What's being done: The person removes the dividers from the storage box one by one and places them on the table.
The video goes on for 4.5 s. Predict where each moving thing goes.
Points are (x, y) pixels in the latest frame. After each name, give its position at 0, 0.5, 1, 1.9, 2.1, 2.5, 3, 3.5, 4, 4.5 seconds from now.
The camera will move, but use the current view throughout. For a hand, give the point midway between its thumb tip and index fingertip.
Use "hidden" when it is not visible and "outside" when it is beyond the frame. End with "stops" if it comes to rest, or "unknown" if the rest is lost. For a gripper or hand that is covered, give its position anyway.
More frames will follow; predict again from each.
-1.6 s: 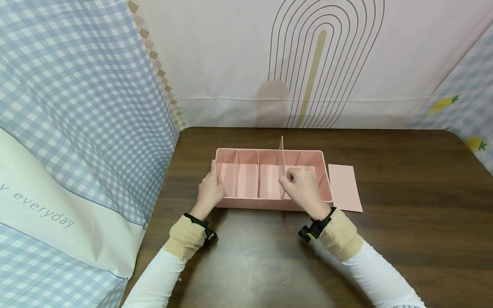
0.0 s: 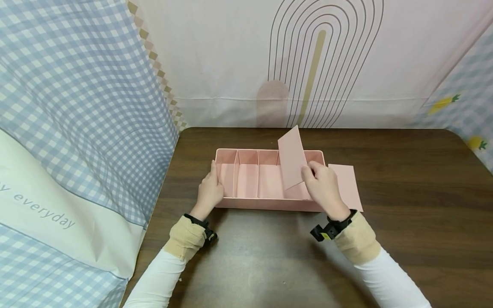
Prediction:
pink plastic divider: (292, 158) (299, 160) (306, 161) (320, 163) (322, 162) (327, 161) (336, 160) (344, 158) (350, 158) (355, 160)
right hand: (310, 172) (318, 174) (325, 176) (338, 180) (341, 180) (345, 179) (352, 177) (362, 176) (367, 176) (372, 178)

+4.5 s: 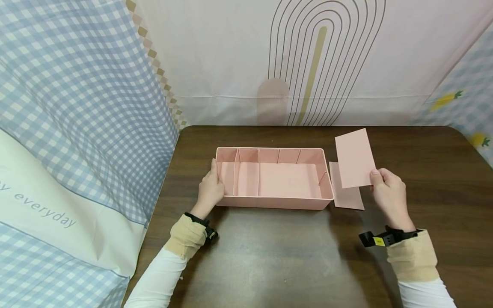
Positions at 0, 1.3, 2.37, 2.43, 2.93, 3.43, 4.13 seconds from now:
pink plastic divider: (356, 158) (367, 167) (376, 175) (376, 175) (376, 179) (377, 181) hidden
right hand: (374, 176) (386, 182) (394, 189) (393, 189) (394, 193) (394, 195) unknown

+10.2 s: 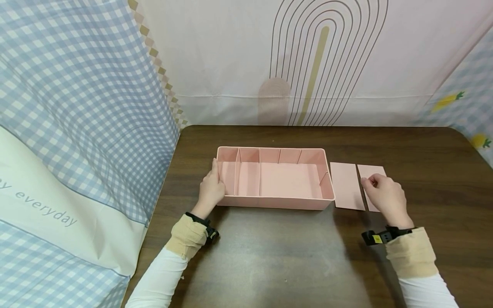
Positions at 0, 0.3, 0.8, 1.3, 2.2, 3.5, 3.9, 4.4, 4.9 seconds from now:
right hand: (367, 184) (362, 180) (346, 178) (330, 179) (308, 181) (280, 185) (273, 186) (266, 186) (262, 188)

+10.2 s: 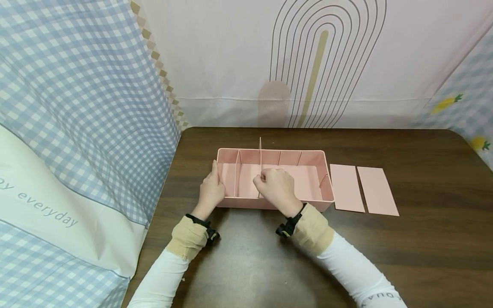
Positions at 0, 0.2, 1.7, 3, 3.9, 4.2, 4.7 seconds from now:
pink plastic divider: (260, 164) (260, 163) (265, 158) (274, 158) (283, 159) (286, 159) (293, 159)
right hand: (267, 181) (267, 180) (275, 173) (287, 173) (297, 172) (300, 172) (308, 172)

